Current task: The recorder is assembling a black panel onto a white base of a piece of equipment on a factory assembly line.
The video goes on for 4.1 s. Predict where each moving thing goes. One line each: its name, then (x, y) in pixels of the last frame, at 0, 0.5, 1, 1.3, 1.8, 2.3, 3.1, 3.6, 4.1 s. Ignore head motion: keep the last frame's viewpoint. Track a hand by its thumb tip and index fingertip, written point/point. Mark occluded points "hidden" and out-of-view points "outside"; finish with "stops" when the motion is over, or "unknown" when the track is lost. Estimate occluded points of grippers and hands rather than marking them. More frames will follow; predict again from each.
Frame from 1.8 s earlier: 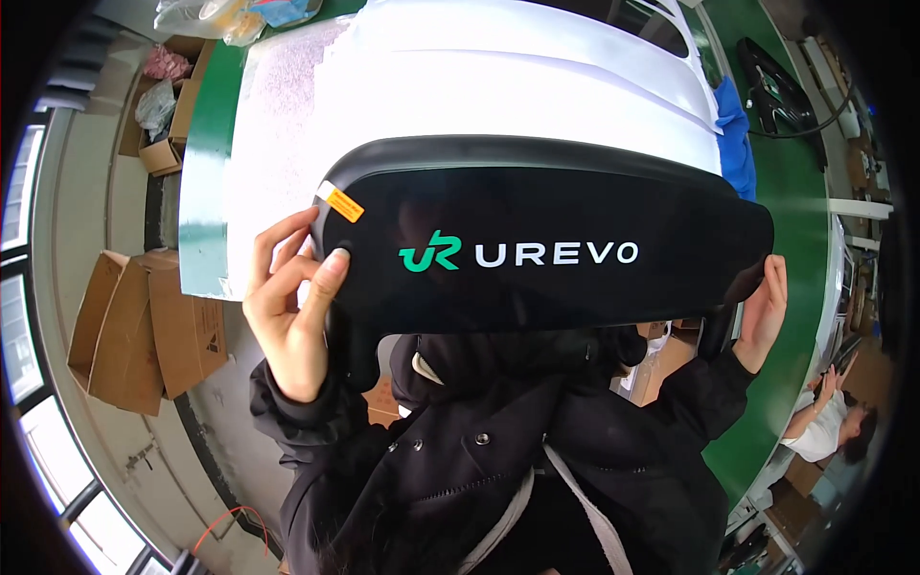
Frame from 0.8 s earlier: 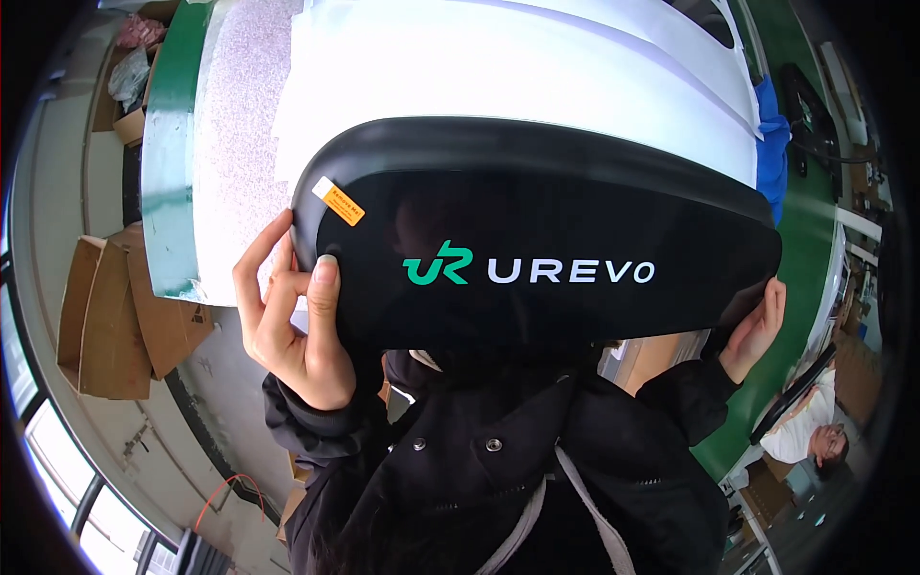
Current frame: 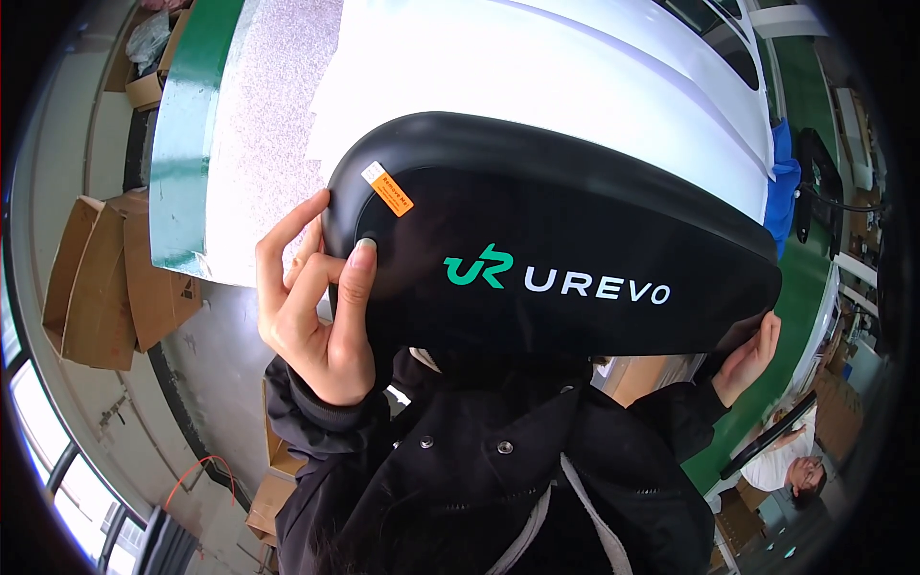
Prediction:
black console housing: (553, 244) (565, 252) (586, 261) (606, 259) (664, 277) (663, 258) (638, 240) (642, 242) (651, 244)
black UREVO overlay panel: (568, 270) (568, 277) (581, 277) (604, 276) (664, 291) (660, 273) (632, 250) (639, 245) (648, 244)
left hand: (356, 248)/(361, 251) (344, 244)/(354, 274) (333, 238)/(341, 280) (322, 239)/(335, 275) (288, 234)/(309, 243) (253, 236)/(267, 193) (215, 239)/(231, 200) (225, 232)/(238, 194) (243, 220)/(249, 181)
right hand: (768, 322)/(767, 310) (767, 319)/(764, 309) (764, 313)/(758, 310) (762, 311)/(756, 309) (759, 307)/(752, 308) (749, 301)/(741, 309) (742, 291)/(736, 305) (746, 289)/(744, 302) (723, 309)/(744, 309)

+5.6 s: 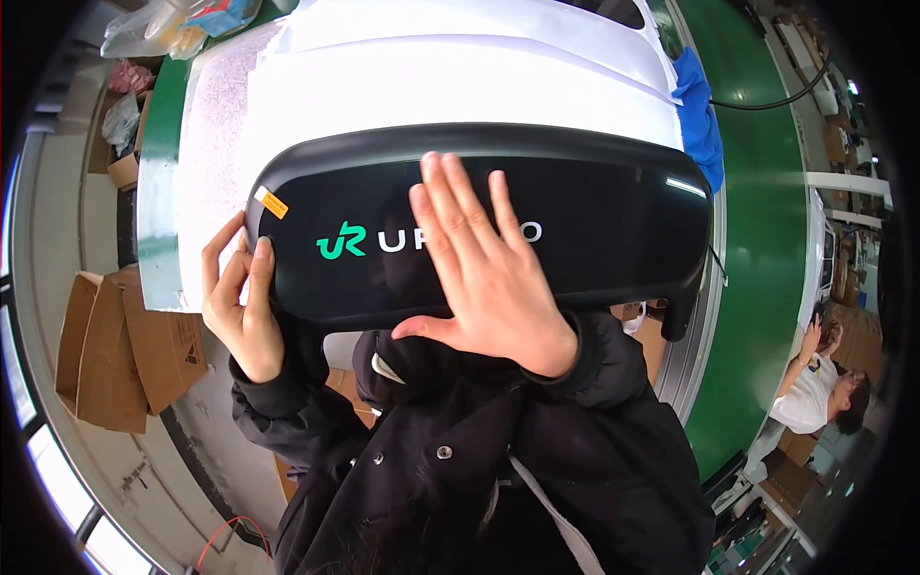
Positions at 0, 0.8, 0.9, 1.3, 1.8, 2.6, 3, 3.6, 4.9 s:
black console housing: (482, 223) (497, 229) (498, 226) (504, 214) (492, 209) (484, 207) (438, 226) (378, 275) (542, 232)
black UREVO overlay panel: (482, 233) (498, 230) (500, 228) (506, 215) (492, 214) (484, 213) (431, 230) (362, 289) (550, 237)
left hand: (259, 245)/(266, 268) (261, 237)/(264, 257) (258, 237)/(261, 260) (255, 230)/(260, 254) (261, 237)/(261, 243) (214, 259)/(231, 243) (201, 276)/(229, 231) (338, 309)/(250, 214) (290, 279)/(240, 208)
right hand: (397, 334)/(427, 184) (562, 250)/(658, 159) (553, 253)/(652, 162) (396, 300)/(470, 150) (282, 324)/(280, 202) (249, 298)/(224, 233) (261, 353)/(219, 319) (436, 291)/(474, 214) (702, 266)/(701, 265)

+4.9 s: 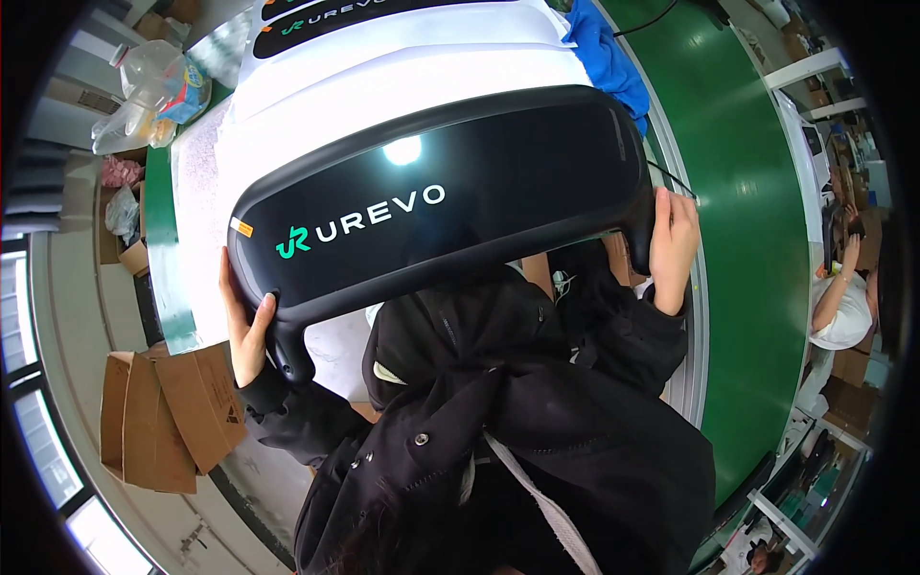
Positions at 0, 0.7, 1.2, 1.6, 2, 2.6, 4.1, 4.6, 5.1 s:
black console housing: (438, 194) (684, 212) (833, 349) (769, 400) (774, 370) (765, 457) stops
black UREVO overlay panel: (438, 194) (712, 362) (841, 351) (779, 395) (782, 375) (768, 457) stops
black console housing: outside outside outside outside outside outside hidden (386, 169) (408, 166)
right hand: (657, 189)/(661, 191) (828, 303)/(830, 273) (753, 455)/(764, 450) (741, 436)/(746, 440) (742, 395)/(717, 403) (635, 11)/(654, 6) (835, 454)/(848, 426) (678, 123)/(642, 114) (625, 89)/(644, 76)

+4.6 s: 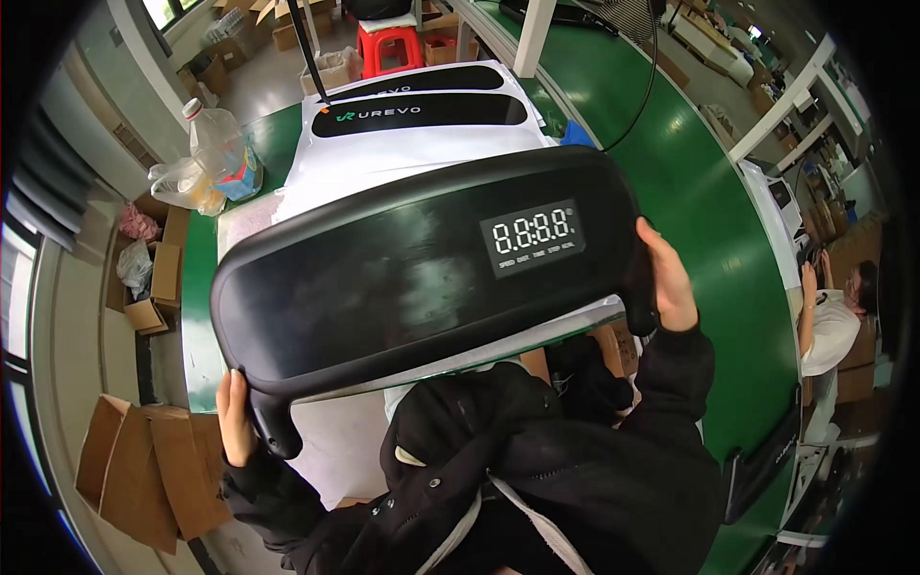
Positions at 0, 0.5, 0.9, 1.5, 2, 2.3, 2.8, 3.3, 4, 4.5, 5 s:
black UREVO overlay panel: (418, 111) (418, 111) (418, 111) (418, 111) (418, 111) (418, 111) (418, 111) (418, 111) (418, 111) (331, 50) (719, 100)
blue cloth: (578, 135) (578, 135) (620, 154) (412, 255) (415, 250) (563, 215) (296, 310) (630, 248) (600, 181) stops
white backing sheet: (418, 138) (418, 138) (418, 138) (418, 138) (418, 138) (418, 138) (418, 138) (418, 138) (416, 143) (418, 144) (388, 136)
left hand: (219, 366)/(238, 355) (254, 325)/(263, 346) (299, 351)/(264, 313) (314, 374)/(264, 302) stops
right hand: (644, 225)/(616, 223) (603, 204)/(618, 189) (636, 151)/(636, 131) (391, 287)/(394, 255) (417, 282)/(405, 255) (543, 230)/(550, 200) (287, 345)/(275, 318) (632, 225)/(636, 208) (622, 171)/(625, 157) (427, 62)/(437, 45) (735, 97)/(734, 89)

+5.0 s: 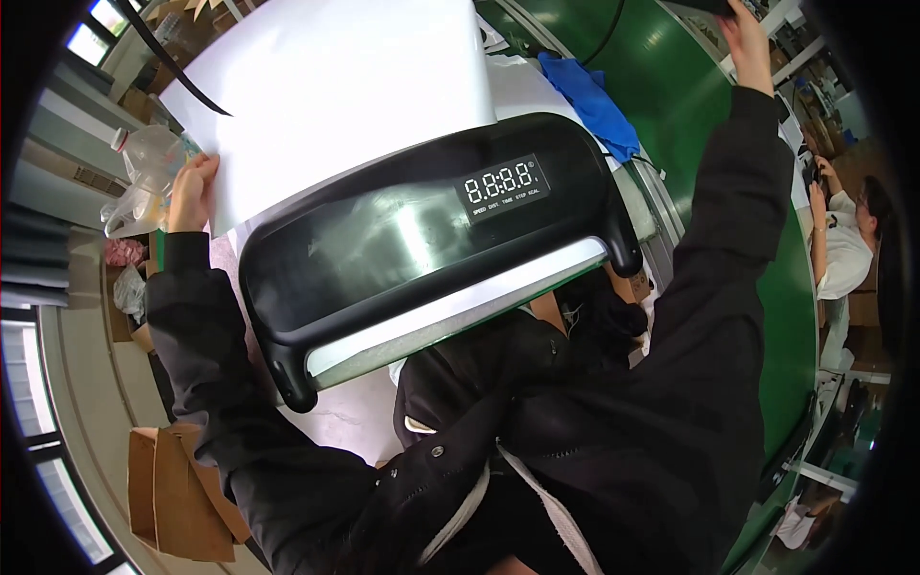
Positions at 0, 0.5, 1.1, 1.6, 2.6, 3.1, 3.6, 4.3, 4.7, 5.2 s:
black console housing: (420, 230) (420, 230) (420, 230) (420, 230) (420, 230) (420, 230) (428, 282) (424, 288) stops
black UREVO overlay panel: (704, 6) (758, 37) (432, 121) (444, 185) (426, 230) (469, 291) (470, 299) (471, 309) (474, 309) (481, 305)
white backing sheet: (338, 93) (367, 111) (357, 158) stops
left hand: (217, 157)/(226, 154) (227, 171)/(221, 175) (285, 240)/(280, 216) (186, 351)/(173, 320) (234, 324)/(246, 329) (285, 376)/(299, 386) (291, 369)/(305, 379) (293, 371)/(306, 375) (292, 375)/(307, 370) (298, 377)/(310, 383)

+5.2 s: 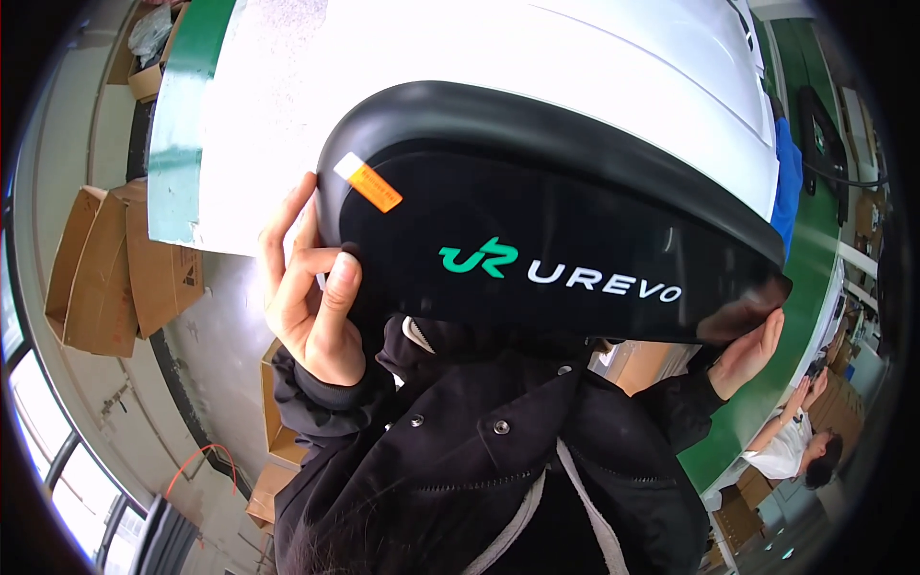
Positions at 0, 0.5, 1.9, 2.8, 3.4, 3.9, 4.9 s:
black console housing: (553, 223) (542, 218) (550, 221) (538, 218) (544, 216) (610, 238) (629, 231)
black UREVO overlay panel: (563, 256) (562, 246) (559, 252) (561, 239) (550, 240) (609, 261) (652, 256)
left hand: (344, 257)/(354, 268) (346, 245)/(352, 272) (338, 238)/(347, 267) (352, 233)/(351, 255) (346, 227)/(345, 255) (303, 225)/(316, 259) (245, 228)/(264, 193)
right hand: (775, 317)/(776, 300) (775, 312)/(773, 302) (773, 312)/(770, 300) (776, 309)/(773, 298) (774, 305)/(772, 294) (770, 299)/(765, 293) (758, 286)/(747, 298)

